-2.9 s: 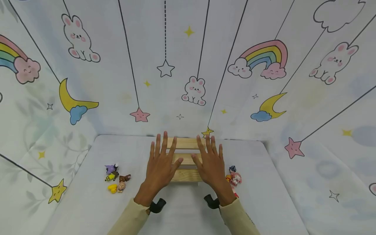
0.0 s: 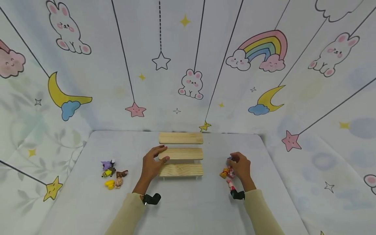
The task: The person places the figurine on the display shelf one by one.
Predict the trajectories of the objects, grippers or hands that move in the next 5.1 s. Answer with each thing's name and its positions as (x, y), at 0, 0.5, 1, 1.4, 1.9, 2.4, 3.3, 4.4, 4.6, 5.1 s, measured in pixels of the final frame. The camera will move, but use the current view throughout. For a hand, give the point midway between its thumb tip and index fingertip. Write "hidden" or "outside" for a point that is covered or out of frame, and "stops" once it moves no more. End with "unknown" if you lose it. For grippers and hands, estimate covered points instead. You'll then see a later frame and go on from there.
small blue figurine: (230, 161) (222, 146) (208, 135) (199, 136) (197, 136) stops
right hand: (231, 158) (223, 146) (209, 135) (199, 135) (196, 135) (195, 137) (222, 142) (236, 169) stops

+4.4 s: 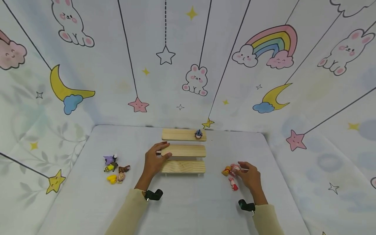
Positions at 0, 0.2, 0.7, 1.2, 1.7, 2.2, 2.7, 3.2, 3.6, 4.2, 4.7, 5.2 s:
pink figurine with green-topped hat: (236, 169) (235, 169) (234, 168) (232, 156) (219, 148) (206, 146) (202, 148) stops
right hand: (238, 167) (238, 168) (236, 166) (232, 156) (219, 148) (206, 147) (201, 147) (200, 148) (200, 148) (201, 148) (208, 149) (217, 153)

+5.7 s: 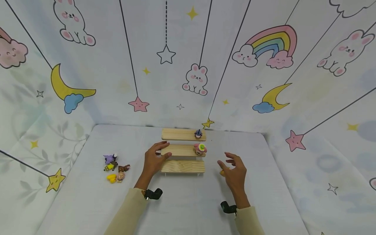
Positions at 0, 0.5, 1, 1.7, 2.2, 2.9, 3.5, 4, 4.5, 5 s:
Winnie the Pooh figurine: (222, 173) (222, 173) (226, 170) (226, 169) (223, 170) (223, 169) (221, 164) (218, 163) (212, 162) (205, 163)
right hand: (223, 157) (225, 161) (226, 165) (228, 167) (226, 170) (224, 170) (222, 165) (218, 163) (212, 162) (205, 163)

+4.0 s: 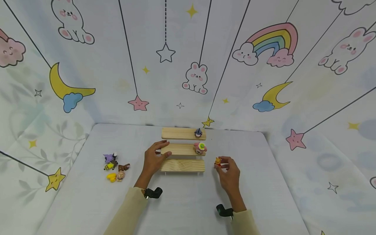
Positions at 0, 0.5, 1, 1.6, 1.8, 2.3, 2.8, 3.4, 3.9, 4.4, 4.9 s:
Winnie the Pooh figurine: (218, 162) (212, 161) (205, 162) (200, 163) stops
right hand: (218, 162) (212, 161) (206, 162) (200, 163) (200, 163) (200, 163) (203, 164) (211, 166) (218, 167) (225, 169) (234, 172)

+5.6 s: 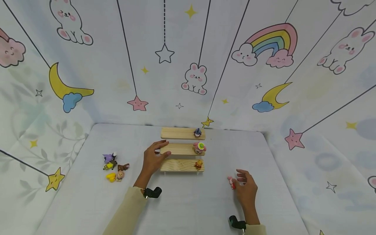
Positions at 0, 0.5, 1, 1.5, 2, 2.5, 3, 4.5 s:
pink Piglet figurine: (232, 183) (232, 181) (233, 178) (235, 172) (235, 166) (233, 160) (230, 154) (220, 139)
right hand: (237, 176) (233, 180) (233, 178) (236, 172) (235, 166) (233, 160) (230, 154) (219, 137)

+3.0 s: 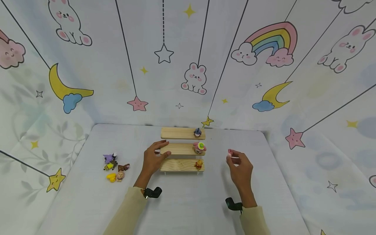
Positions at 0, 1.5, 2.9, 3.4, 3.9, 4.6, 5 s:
pink Piglet figurine: (230, 153) (220, 139) (199, 125) (191, 125) (185, 129) stops
right hand: (231, 154) (219, 137) (199, 124) (190, 124) (184, 127) (183, 129) (185, 127)

